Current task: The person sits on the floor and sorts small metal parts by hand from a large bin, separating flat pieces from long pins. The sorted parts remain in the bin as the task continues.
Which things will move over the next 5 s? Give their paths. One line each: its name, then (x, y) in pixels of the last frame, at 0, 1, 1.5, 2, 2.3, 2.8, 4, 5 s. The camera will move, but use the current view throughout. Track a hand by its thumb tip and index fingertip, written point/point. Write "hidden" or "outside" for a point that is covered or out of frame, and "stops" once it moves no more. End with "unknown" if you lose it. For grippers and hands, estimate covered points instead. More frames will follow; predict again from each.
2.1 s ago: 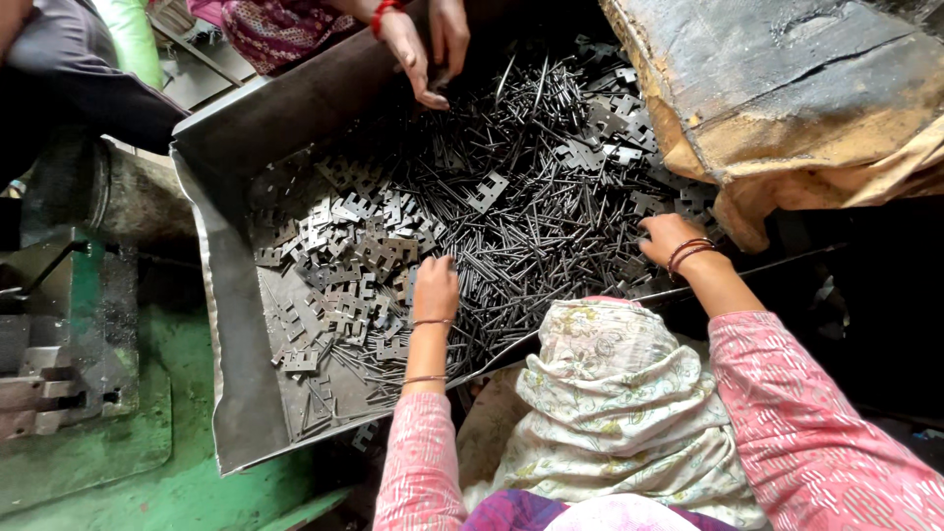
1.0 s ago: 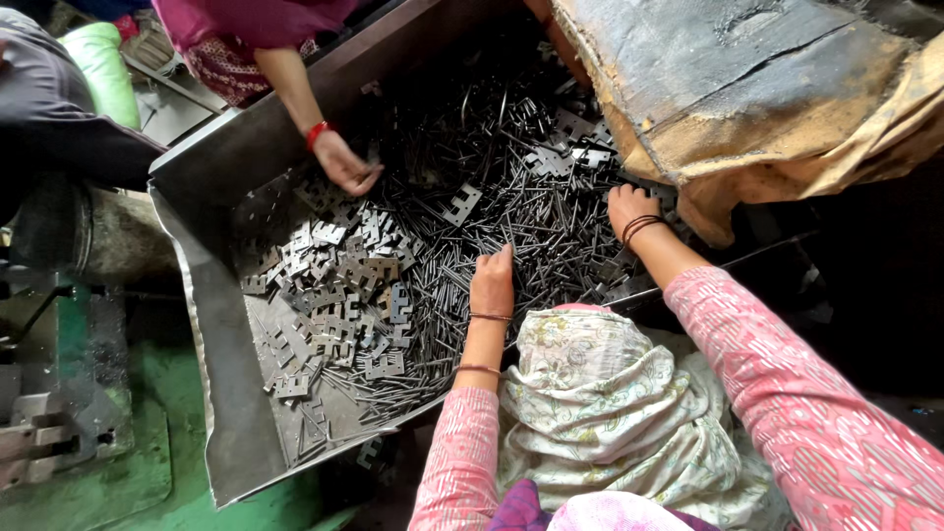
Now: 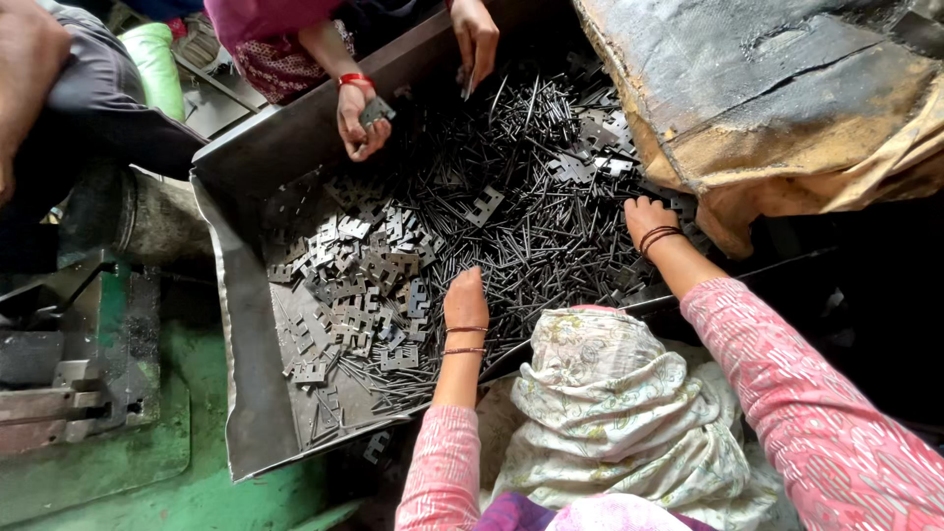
notched steel hinge plate: hidden (467, 308) (466, 332) (446, 337) (458, 328) (430, 329) (424, 337) (443, 342)
dark notched hinge plate: hidden (597, 210) (438, 331) (439, 333) (456, 308) (434, 319) hidden hidden
left hand: (473, 283)/(477, 274) (454, 295)/(450, 283) (442, 323)/(432, 311) (426, 320)/(434, 310) (421, 326)/(427, 316) (435, 322)/(427, 308) (437, 339)/(421, 312) (435, 347)/(422, 315)
right hand: (638, 223)/(636, 211) (599, 222)/(598, 204) (451, 332)/(439, 322) (446, 340)/(442, 328) (449, 316)/(450, 302) (448, 342)/(442, 333) (440, 358)/(410, 342) (449, 341)/(444, 325)

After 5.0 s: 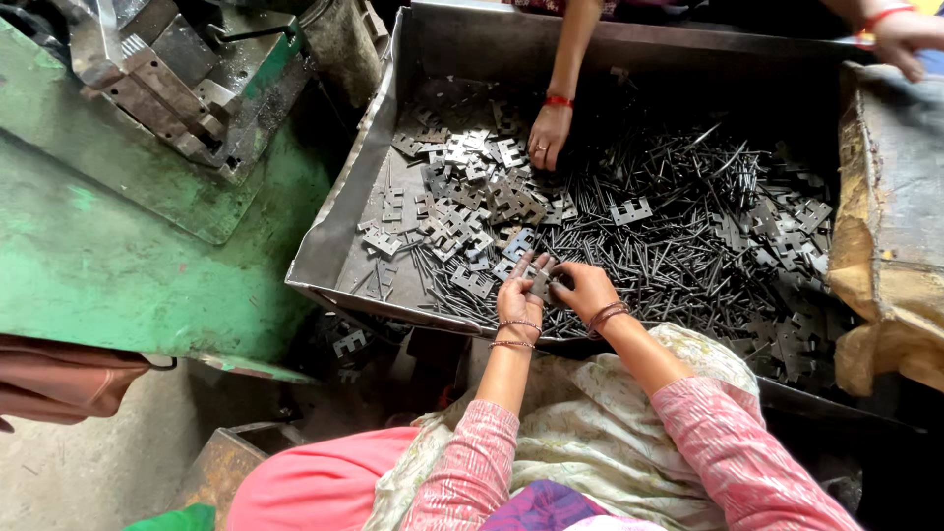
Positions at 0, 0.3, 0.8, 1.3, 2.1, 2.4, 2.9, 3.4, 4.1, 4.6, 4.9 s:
notched steel hinge plate: (540, 283) (543, 279) (543, 284) (531, 271) (703, 191) (795, 196) outside hidden hidden hidden hidden
left hand: (529, 282)/(531, 250) (532, 282)/(534, 250) (533, 273)/(531, 250) (531, 270)/(528, 246) (552, 271)/(550, 253) (554, 276)/(552, 267) (553, 279)/(553, 272) (548, 278)/(546, 263) (493, 239)/(494, 239) (511, 243)/(514, 239) (556, 241)/(556, 226)
right hand: (552, 284)/(554, 270) (553, 283)/(558, 275) (561, 282)/(559, 268) (543, 313)/(551, 263) (729, 221)/(717, 213) outside (806, 177)/(827, 175) (589, 297)/(581, 289) (578, 305)/(573, 300) (580, 281)/(572, 263) (591, 263)/(590, 259)

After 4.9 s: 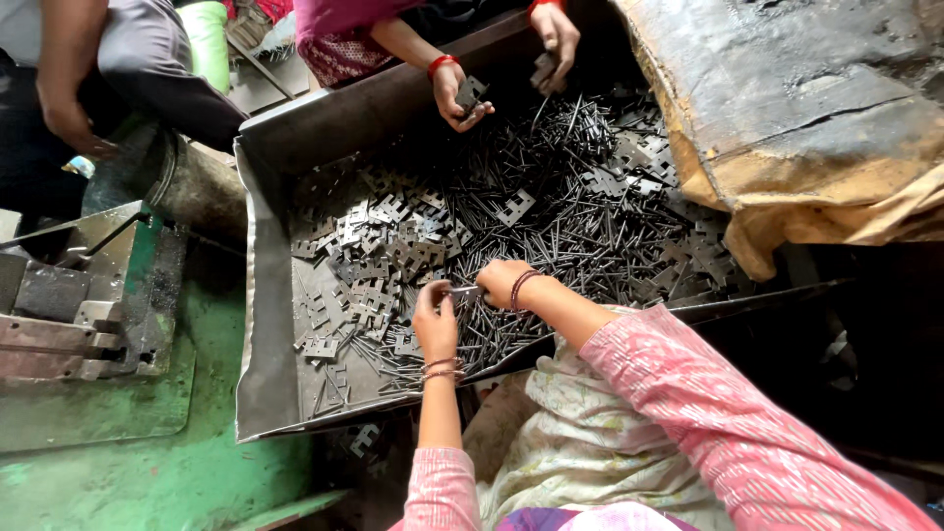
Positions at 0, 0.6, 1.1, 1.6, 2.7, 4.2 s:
notched steel hinge plate: (462, 291) (477, 321) (497, 320) (476, 319) (470, 319) (482, 318)
left hand: (451, 297)/(444, 284) (475, 318)/(473, 305) (488, 317)/(487, 304) (476, 318)/(468, 306) (468, 326)/(462, 308) (481, 325)/(475, 306)
right hand: (491, 297)/(491, 292) (553, 263)/(556, 255) (536, 266)/(536, 260) (504, 326)/(497, 316) (596, 254)/(596, 241) (576, 242)/(575, 229)

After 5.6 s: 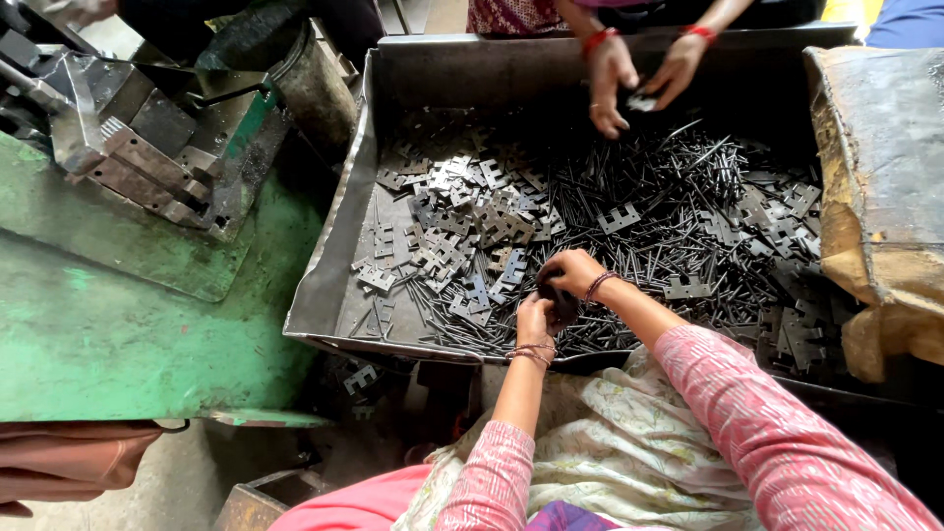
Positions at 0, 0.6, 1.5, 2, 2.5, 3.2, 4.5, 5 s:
notched steel hinge plate: (547, 302) (546, 286) (556, 269) hidden hidden hidden hidden hidden
left hand: (551, 302)/(556, 290) (547, 295)/(547, 282) (540, 282)/(543, 269) (550, 285)/(556, 272) (542, 293)/(543, 279) (470, 288)/(473, 275) (542, 300)/(541, 292) (547, 296)/(550, 283)
right hand: (551, 283)/(540, 277) (570, 278)/(561, 268) (572, 271)/(566, 265) outside (818, 187)/(823, 188) (589, 297)/(594, 282) (565, 281)/(573, 270) (745, 297)/(752, 289)

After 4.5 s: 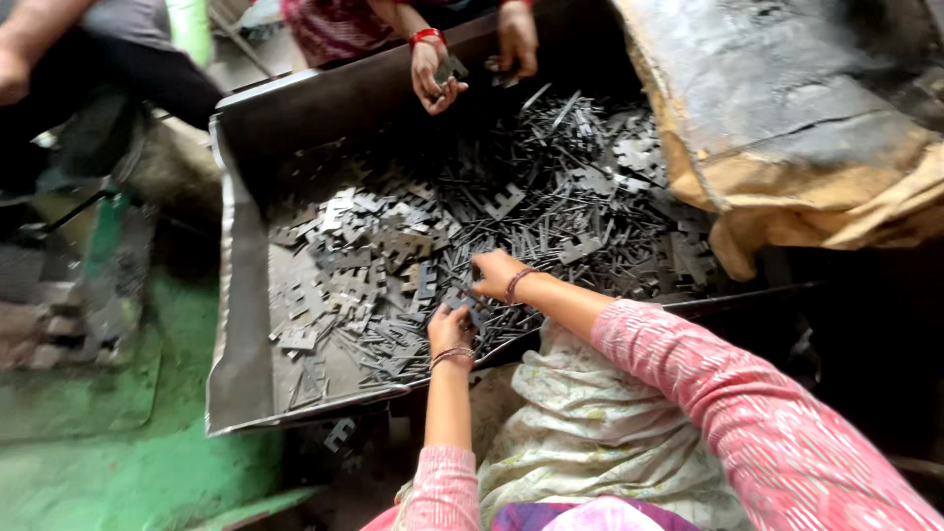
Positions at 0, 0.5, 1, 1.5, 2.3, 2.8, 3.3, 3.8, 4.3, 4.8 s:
dark notched hinge plate: (578, 248) (578, 248) (570, 234) (480, 285) (448, 313) (461, 294) (467, 310) (474, 313) (474, 317) hidden
left hand: (465, 309)/(462, 300) (463, 306)/(463, 291) (468, 305)/(468, 292) (456, 299)/(467, 294) (432, 302)/(457, 293) (458, 294)/(467, 292) stops
right hand: (476, 284)/(481, 270) (645, 235)/(650, 225) (595, 245)/(573, 234) (493, 273)/(484, 277) (463, 303)/(446, 303) (474, 292)/(468, 280) (480, 324)/(470, 294) (486, 329)/(471, 297) (487, 323)/(466, 296) (478, 311)/(471, 295)

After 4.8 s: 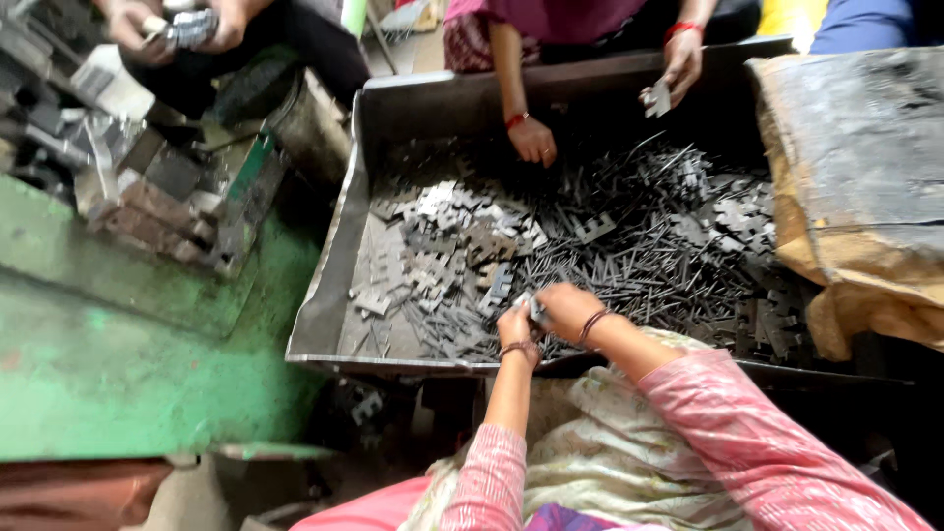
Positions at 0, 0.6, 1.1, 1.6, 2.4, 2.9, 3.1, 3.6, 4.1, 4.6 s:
bluish notched hinge plate: (500, 280) (500, 280) (500, 280) (500, 280) (504, 283) (507, 285) (526, 301) (486, 313) (496, 315) (521, 319)
dark notched hinge plate: hidden hidden hidden hidden hidden (564, 247) (550, 285) (558, 290) (547, 290) (535, 291)
left hand: (525, 303)/(532, 302) (514, 288)/(522, 282) (556, 311)/(553, 305) (515, 306)/(517, 298) (492, 303)/(478, 295) (512, 299)/(503, 287) (535, 315)/(528, 298) (513, 322)/(501, 303) (510, 320)/(498, 306) (520, 316)/(521, 305)
right hand: (548, 317)/(544, 302) (586, 267)/(584, 266) unknown

